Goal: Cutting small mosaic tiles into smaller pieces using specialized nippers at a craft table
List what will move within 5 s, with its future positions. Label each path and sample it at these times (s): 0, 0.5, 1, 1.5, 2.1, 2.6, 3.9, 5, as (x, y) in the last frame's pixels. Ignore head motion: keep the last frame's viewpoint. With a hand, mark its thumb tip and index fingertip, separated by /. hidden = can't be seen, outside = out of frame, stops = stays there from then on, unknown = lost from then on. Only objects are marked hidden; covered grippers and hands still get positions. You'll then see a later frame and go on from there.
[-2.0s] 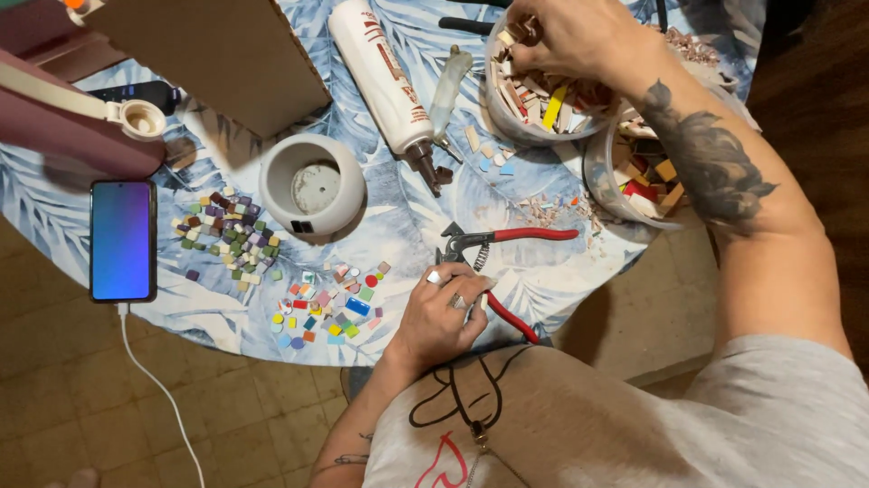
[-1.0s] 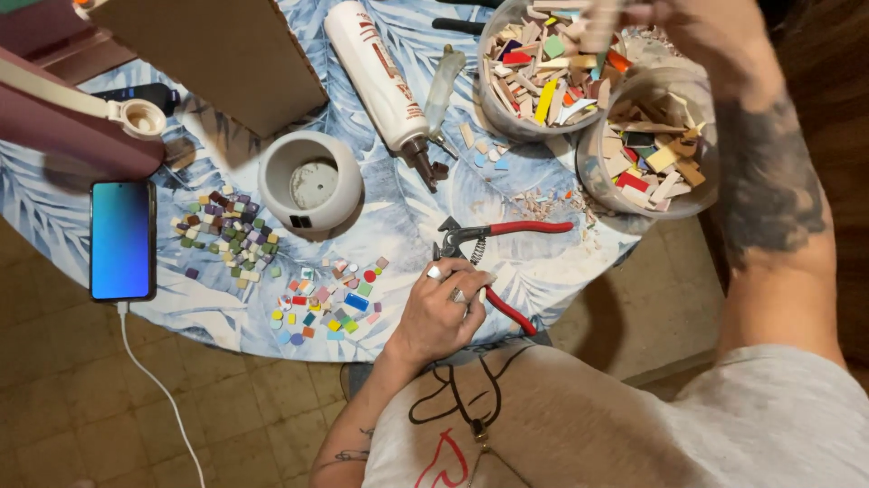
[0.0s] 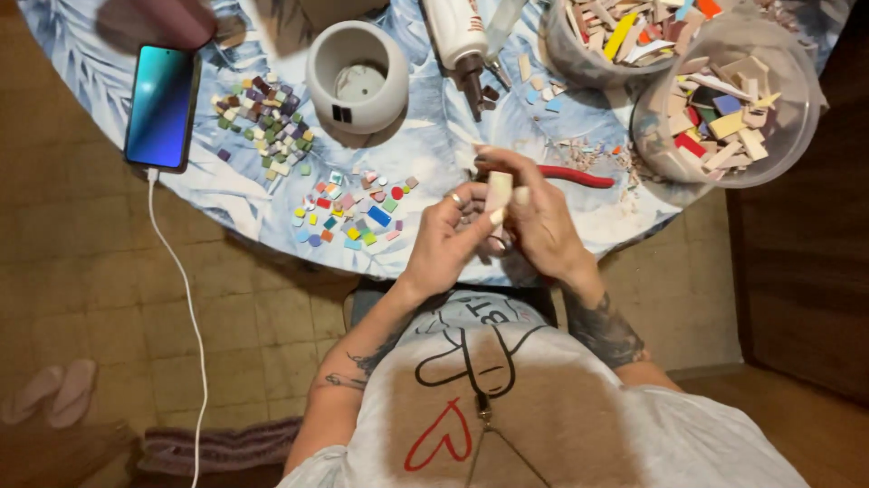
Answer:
red-handled tile nippers: (546, 172) (522, 179) (612, 177) (531, 171) (527, 172) (529, 180) (609, 186) (668, 237)
pale yellow tile piece: (500, 191) (425, 186) (426, 203) (432, 204) (448, 198) (451, 199) hidden (543, 245)
left hand: (497, 215)/(504, 199) (412, 210)/(427, 170) (418, 226)/(435, 193) (427, 210)/(428, 195) (445, 196)/(446, 190) (450, 195)/(451, 190) (676, 36)/(671, 43) (549, 248)/(540, 234)
right hand: (520, 189)/(488, 149) (510, 228)/(533, 228) (634, 229)/(641, 239) (525, 216)/(524, 180) (564, 193)/(546, 153) (578, 201)/(548, 160) (563, 205)/(559, 194) (611, 243)/(615, 225)

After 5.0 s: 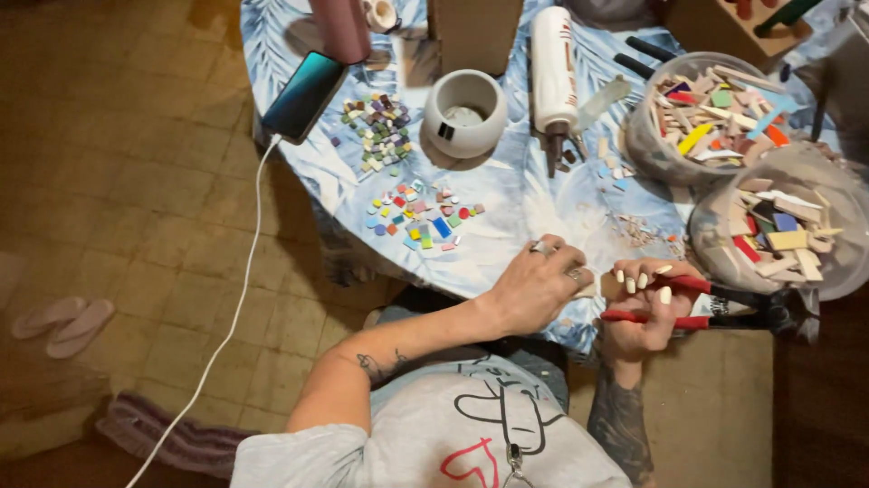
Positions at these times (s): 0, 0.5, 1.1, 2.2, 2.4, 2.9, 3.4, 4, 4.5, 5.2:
red-handled tile nippers: (713, 304) (693, 250) (656, 238) (639, 247) (637, 247) (634, 255) stops
pale yellow tile piece: (587, 287) (590, 206) (600, 198) (604, 204) (604, 206) (602, 210) stops
left hand: (592, 290)/(585, 278) (590, 205)/(598, 197) (595, 192)/(600, 182) (596, 201)/(604, 190) (596, 203)/(604, 192) (597, 209)/(603, 198) (596, 212)/(605, 204) (600, 215)/(607, 205) (597, 205)/(599, 203) (596, 207)/(600, 205)
right hand: (656, 292)/(663, 278) (670, 263)/(667, 243) (659, 267)/(673, 235) (651, 280)/(655, 240) (646, 277)/(653, 263) (648, 285)/(656, 282) (653, 290)/(650, 246) (653, 289)/(653, 262) (655, 277)/(657, 236) (651, 282)/(650, 247)

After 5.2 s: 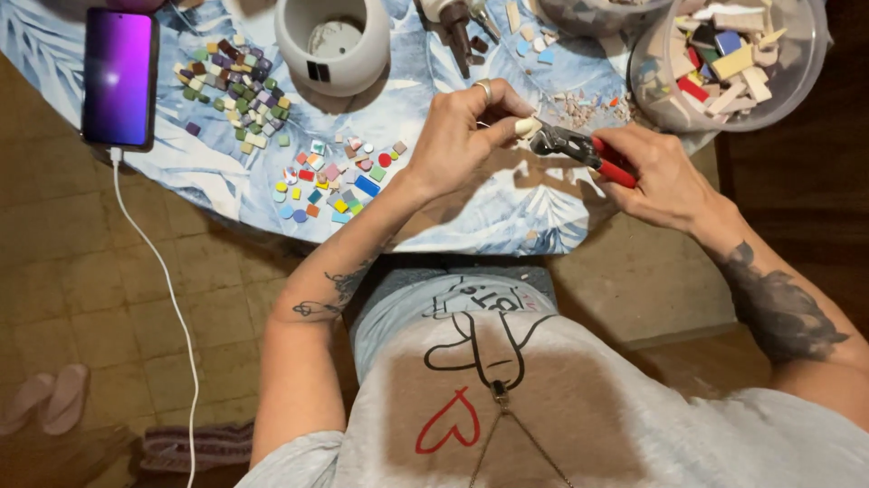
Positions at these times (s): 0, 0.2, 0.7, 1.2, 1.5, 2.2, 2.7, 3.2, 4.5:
pale yellow tile piece: (534, 127) (534, 134) (532, 141) stops
left hand: (526, 122)/(530, 119) (529, 129)/(532, 126) (518, 133)/(533, 130) (519, 133)/(531, 130) (515, 135)/(528, 131) (519, 131)/(541, 126) (514, 135)/(539, 130) (530, 134)/(518, 153) (525, 138)/(515, 162)
right hand: (604, 175)/(594, 135) (607, 180)/(595, 135) (610, 186)/(598, 136) (609, 186)/(599, 156) (602, 184)/(601, 165) (610, 186)/(600, 137) (610, 186)/(596, 140) (607, 187)/(596, 147) (612, 190)/(614, 177)

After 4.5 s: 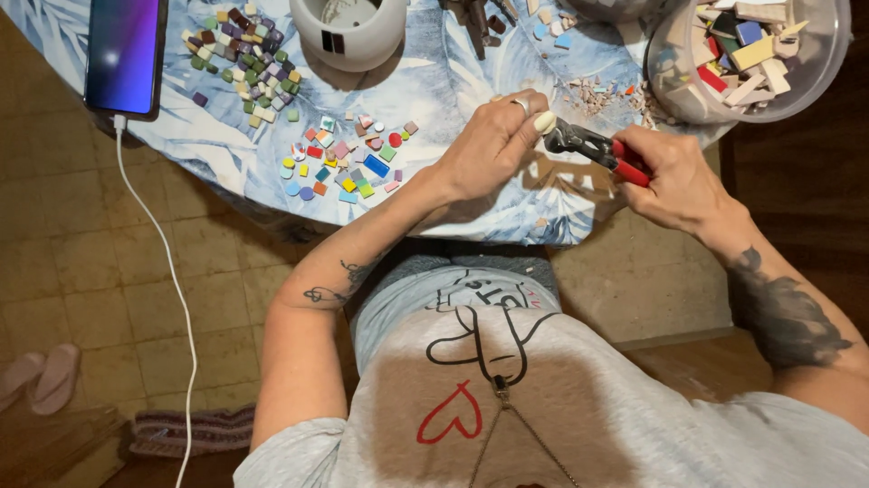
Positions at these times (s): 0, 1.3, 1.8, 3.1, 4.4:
pale yellow tile piece: (550, 122) (548, 120) (544, 125) (540, 135) (542, 138)
left hand: (544, 117)/(532, 143) (544, 114)/(531, 136) (540, 116)/(523, 138) (536, 131)/(523, 148) (535, 132)/(515, 154)
right hand: (626, 178)/(628, 165) (609, 184)/(599, 154) (609, 185)/(599, 140) (607, 184)/(609, 176) (614, 186)/(598, 148)

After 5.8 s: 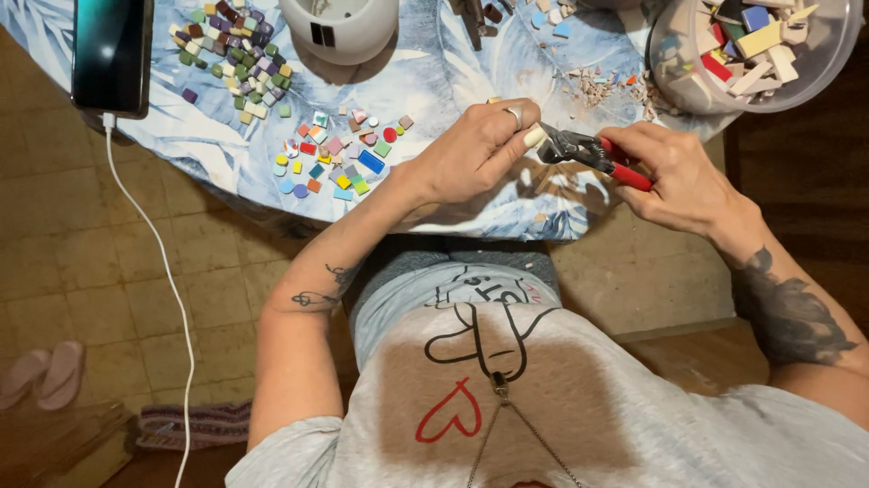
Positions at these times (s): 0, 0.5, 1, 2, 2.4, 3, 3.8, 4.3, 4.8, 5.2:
right hand: (613, 178)/(600, 133) (614, 174)/(598, 142) (616, 180)/(598, 133) (612, 179)/(598, 133) (613, 181)/(599, 135) (619, 183)/(604, 148) (620, 182)/(601, 140) (617, 181)/(602, 136) (621, 187)/(620, 172) (617, 185)/(602, 132)

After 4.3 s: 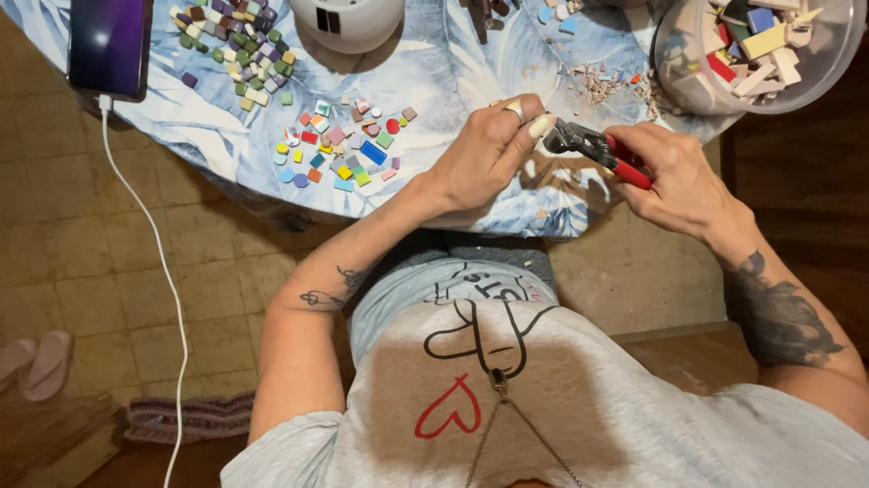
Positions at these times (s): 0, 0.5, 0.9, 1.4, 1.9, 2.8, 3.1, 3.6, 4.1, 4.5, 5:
left hand: (544, 122)/(524, 142) (543, 122)/(520, 145) (543, 122)/(519, 143) (542, 124)/(514, 148) (538, 131)/(519, 148) (542, 123)/(540, 140) (550, 119)/(547, 137) (548, 125)/(544, 137) (552, 123)/(529, 142) stops
right hand: (620, 179)/(606, 133) (623, 185)/(623, 170) (620, 183)/(606, 130) (625, 181)/(606, 146) (612, 182)/(600, 135) (622, 186)/(608, 155) (620, 182)/(610, 143) (620, 188)/(607, 138) (621, 182)/(605, 143) (618, 180)/(604, 141) (618, 183)/(603, 150)

